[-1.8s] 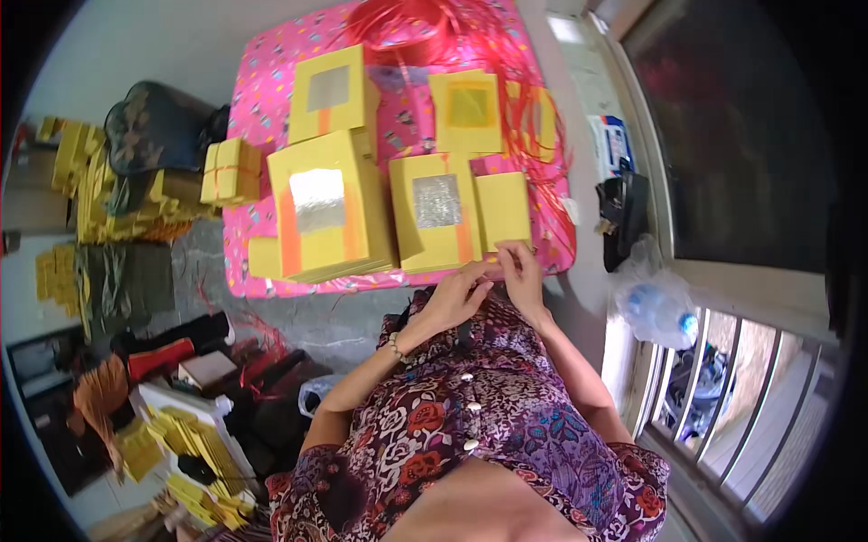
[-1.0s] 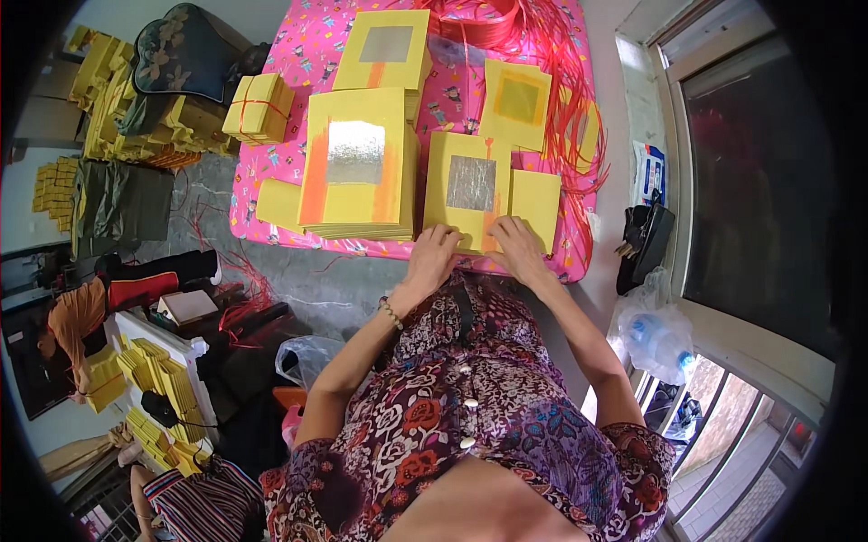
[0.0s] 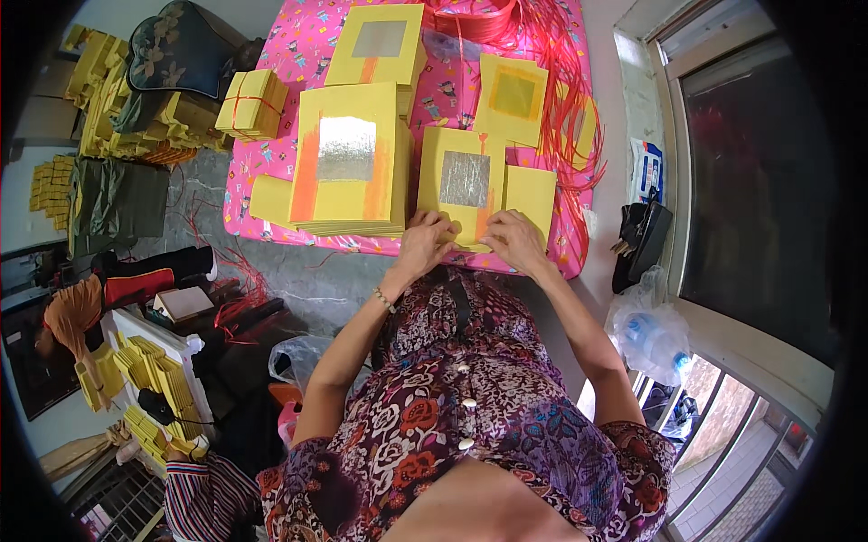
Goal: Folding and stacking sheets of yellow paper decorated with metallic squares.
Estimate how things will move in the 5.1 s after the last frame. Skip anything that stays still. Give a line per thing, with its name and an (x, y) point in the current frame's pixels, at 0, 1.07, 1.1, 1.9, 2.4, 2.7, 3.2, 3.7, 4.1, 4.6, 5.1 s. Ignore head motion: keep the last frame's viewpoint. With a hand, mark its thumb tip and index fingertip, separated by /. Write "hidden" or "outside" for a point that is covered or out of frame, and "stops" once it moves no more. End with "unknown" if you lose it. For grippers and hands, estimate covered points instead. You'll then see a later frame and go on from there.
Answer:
yellow paper sheets with silver square: (461, 186) (460, 180) (461, 177) (488, 224) (489, 223) (488, 226) (487, 227) (498, 230) (492, 232) (490, 238) (481, 242)
left hand: (451, 246)/(452, 230) (454, 233)/(459, 217) (453, 230)/(459, 215) (472, 222)/(451, 181) (477, 214)/(476, 187) (475, 215)/(473, 190) (476, 219)/(475, 194) (482, 229)/(478, 199) (473, 225)/(469, 196) (474, 231)/(472, 208) (466, 229)/(466, 208)
right hand: (485, 242)/(490, 236) (483, 228)/(492, 210) (483, 224)/(492, 202) (493, 228)/(488, 201) (494, 219)/(494, 200) (491, 221)/(491, 202) (488, 225)/(491, 201) (506, 227)/(511, 199) (518, 211)/(512, 202) (537, 204)/(531, 198) (503, 244)/(497, 242)

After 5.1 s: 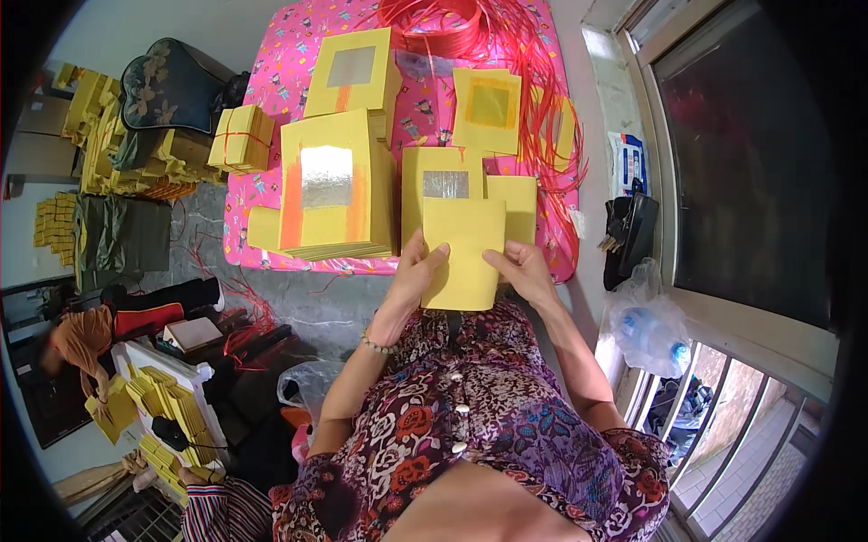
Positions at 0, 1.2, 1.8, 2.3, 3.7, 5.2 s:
yellow paper sheets with silver square: (462, 253) (470, 229) (477, 249) (511, 217) (520, 210) (516, 210)
left hand: (448, 243)/(448, 222) (456, 221)/(453, 201) (459, 241)/(459, 220) (471, 225)/(466, 213) (497, 271)/(507, 243) (441, 258)/(444, 244)
right hand: (486, 253)/(481, 252) (492, 259)/(489, 259) (503, 236)/(501, 239) (527, 217)/(526, 218) (516, 219)/(531, 190) (478, 260)/(475, 241)

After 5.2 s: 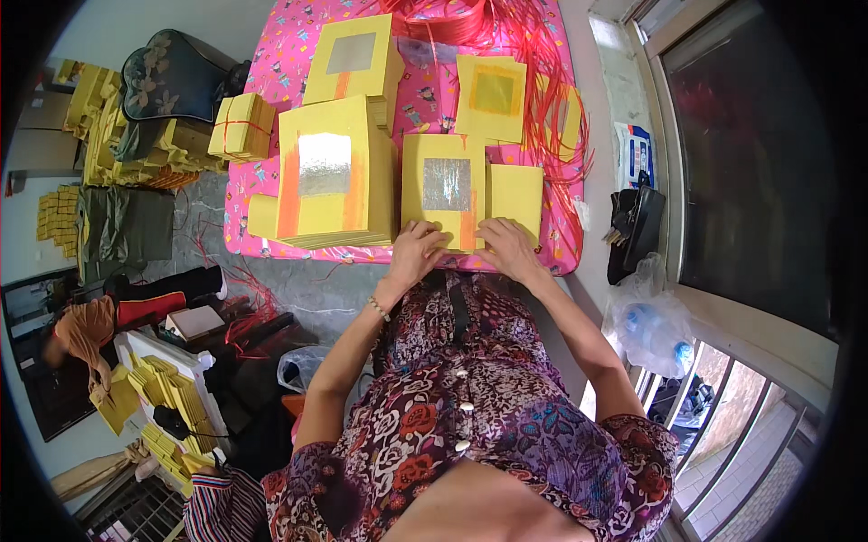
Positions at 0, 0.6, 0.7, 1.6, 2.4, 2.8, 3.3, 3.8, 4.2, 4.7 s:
yellow paper sheets with silver square: (443, 191) (443, 191) (443, 191) (443, 189) (454, 212) (467, 224) (471, 227) (475, 220) (473, 222) (477, 229)
left hand: (442, 250)/(446, 236) (446, 246)/(445, 238) (446, 246)/(445, 238) (447, 248)/(447, 235) (439, 221)/(445, 201) (442, 222)/(431, 193) (457, 224)/(453, 198) (459, 211)/(456, 187) (456, 213)/(452, 185) (464, 222)/(456, 194)
right hand: (480, 253)/(478, 233) (480, 241)/(482, 237) (480, 241)/(482, 237) (479, 239)/(482, 236) (488, 224)/(476, 181) (479, 240)/(472, 206) (479, 237)/(479, 206) (487, 221)/(486, 195) stops

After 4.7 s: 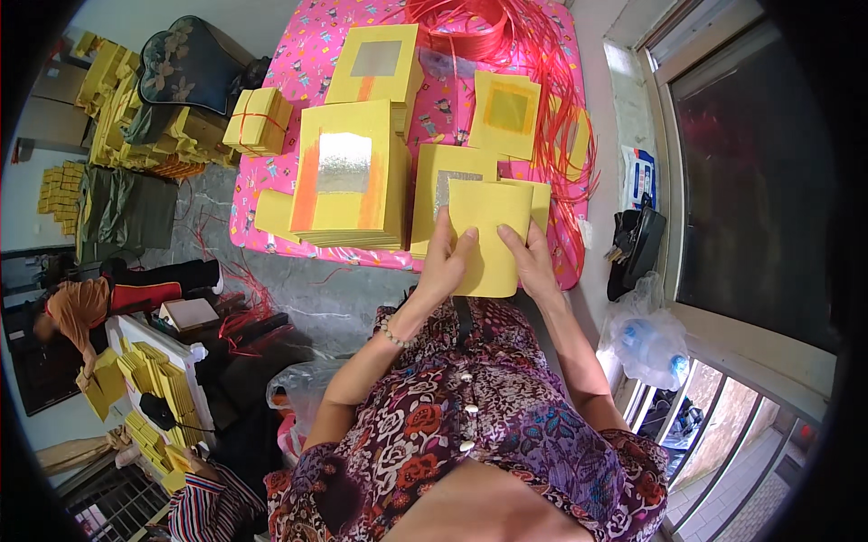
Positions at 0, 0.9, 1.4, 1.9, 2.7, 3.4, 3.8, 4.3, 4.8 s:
yellow paper sheets with silver square: (487, 237) (489, 239) (482, 240) (483, 237) (474, 232) (485, 243) (493, 231) (492, 226) (530, 216)
left hand: (475, 229)/(468, 202) (466, 229)/(461, 201) (464, 223)/(464, 203) (464, 220)/(469, 209) (454, 216)/(454, 197) (461, 233)/(460, 205) (457, 230)/(459, 217) (458, 231)/(459, 226) (475, 224)/(471, 208)
right hand: (500, 228)/(498, 206) (507, 222)/(499, 210) (510, 210)/(499, 211) (497, 236)/(490, 243) (489, 262)/(482, 264) (513, 226)/(505, 230) (513, 223)/(510, 213) (503, 239)/(516, 207) (543, 214)/(545, 208)

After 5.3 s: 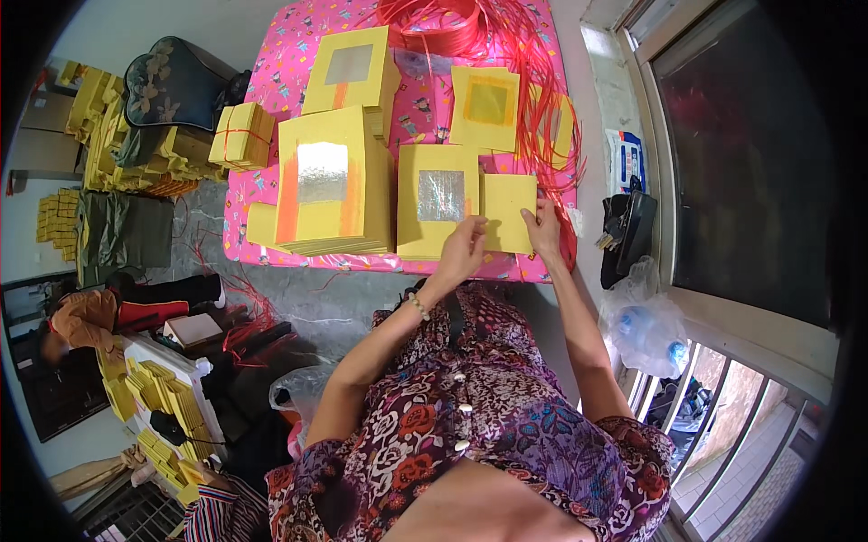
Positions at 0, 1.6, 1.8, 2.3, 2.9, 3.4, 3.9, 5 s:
yellow paper sheets with silver square: (438, 201) (438, 201) (437, 201) (437, 200) (436, 196) (462, 220) (467, 239) (467, 235)
left hand: (481, 238)/(482, 222) (440, 259)/(441, 238) (441, 257)/(439, 244) (444, 251)/(437, 246) (441, 252)/(441, 234) (448, 225)/(455, 210) (448, 234)/(433, 204) (454, 220)/(458, 201)
right hand: (521, 210)/(533, 203) (474, 260)/(474, 241) (475, 254)/(477, 247) (474, 248)/(478, 245) (473, 242)/(477, 240) (488, 220)/(491, 186) (478, 239)/(468, 218) (482, 219)/(474, 211)

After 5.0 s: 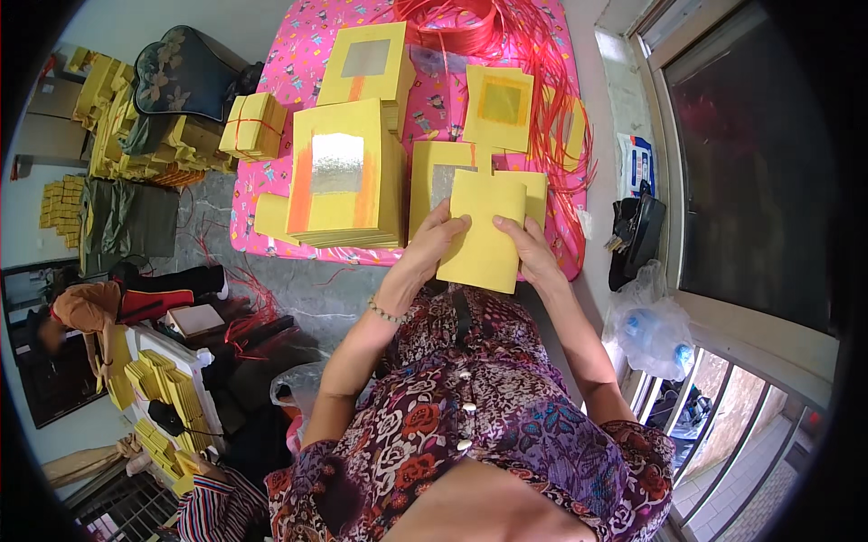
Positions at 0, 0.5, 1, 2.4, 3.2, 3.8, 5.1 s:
yellow paper sheets with silver square: (483, 232) (490, 236) (500, 237) (491, 246) (473, 248) (473, 240) (474, 268)
left hand: (469, 217)/(473, 199) (479, 227)/(472, 199) (485, 237)/(476, 207) (476, 235)/(472, 210) (462, 233)/(457, 207) (460, 224)/(463, 213) (463, 254)/(461, 238)
right hand: (497, 217)/(488, 209) (496, 230)/(495, 209) (503, 240)/(504, 212) (517, 212)/(507, 206) (499, 245)/(494, 235) (493, 250)/(486, 248) (510, 226)/(503, 225)

